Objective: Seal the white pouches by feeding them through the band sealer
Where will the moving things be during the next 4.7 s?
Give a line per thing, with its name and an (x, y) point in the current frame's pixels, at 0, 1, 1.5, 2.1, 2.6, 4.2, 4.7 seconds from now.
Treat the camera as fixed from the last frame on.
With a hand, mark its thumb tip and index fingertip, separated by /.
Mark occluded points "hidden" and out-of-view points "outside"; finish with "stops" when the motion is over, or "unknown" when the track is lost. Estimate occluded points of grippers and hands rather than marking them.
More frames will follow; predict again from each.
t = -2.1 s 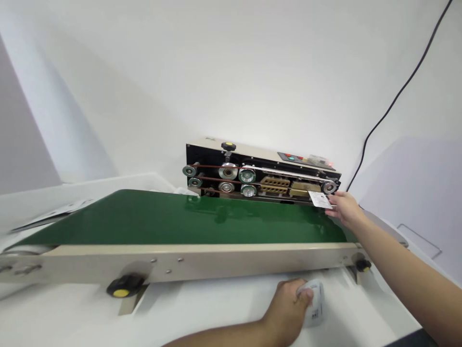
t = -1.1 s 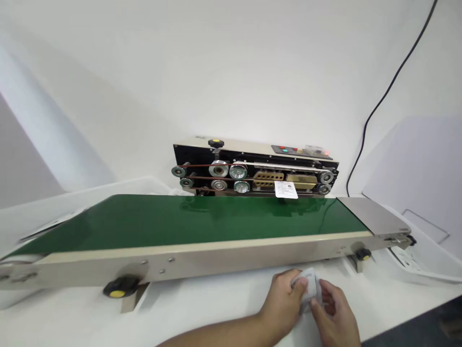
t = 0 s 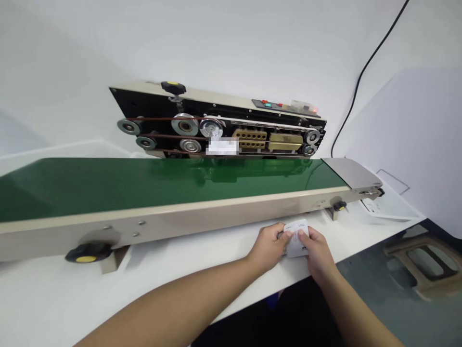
white pouch: (296, 237) (296, 236) (302, 242) (302, 241) (304, 240) (365, 216) (339, 151)
white pouch: hidden (282, 250) (286, 249) (286, 252) (289, 254) (292, 240) (292, 243)
left hand: (291, 231)/(293, 237) (290, 226)/(287, 234) (294, 231)/(291, 235) (294, 230)/(290, 238) (299, 235)/(292, 239) (291, 240)/(285, 236) (292, 241)/(287, 236)
right hand: (297, 229)/(294, 232) (296, 244)/(291, 239) (305, 244)/(303, 228) (305, 241)/(300, 232) (305, 237)/(297, 228) (354, 215)/(348, 210) (338, 156)/(338, 155)

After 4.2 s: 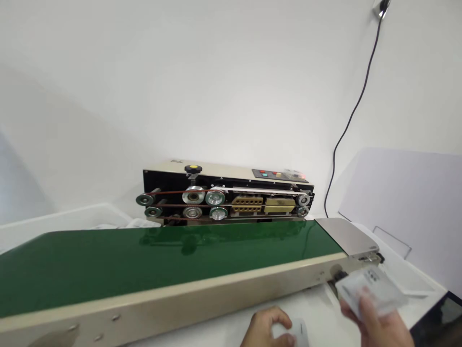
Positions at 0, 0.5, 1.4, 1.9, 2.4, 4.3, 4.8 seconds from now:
white pouch: (370, 291) (329, 213) (307, 213) (297, 213) (283, 213) stops
white pouch: (296, 334) (296, 341) (297, 345) (293, 346) (295, 334) (314, 339) (336, 209)
left hand: (294, 335)/(287, 328) (296, 337)/(289, 329) (294, 339)/(292, 330) (292, 342)/(291, 331) (285, 339)/(290, 307) outside/(294, 334) outside/(291, 339)
right hand: (359, 290)/(354, 281) (329, 215)/(330, 215) (312, 210)/(311, 211) (305, 211)/(304, 212) (309, 332)/(311, 317) unknown

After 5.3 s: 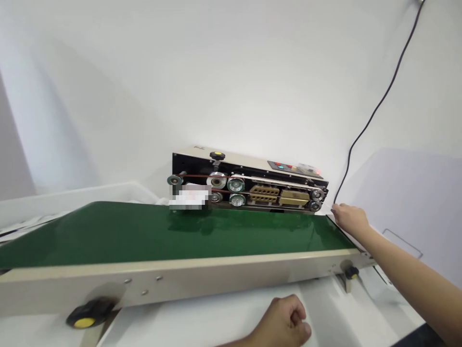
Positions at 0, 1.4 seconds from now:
white pouch: (334, 208) (303, 206)
right hand: (334, 210)/(336, 213) (316, 212)/(318, 212)

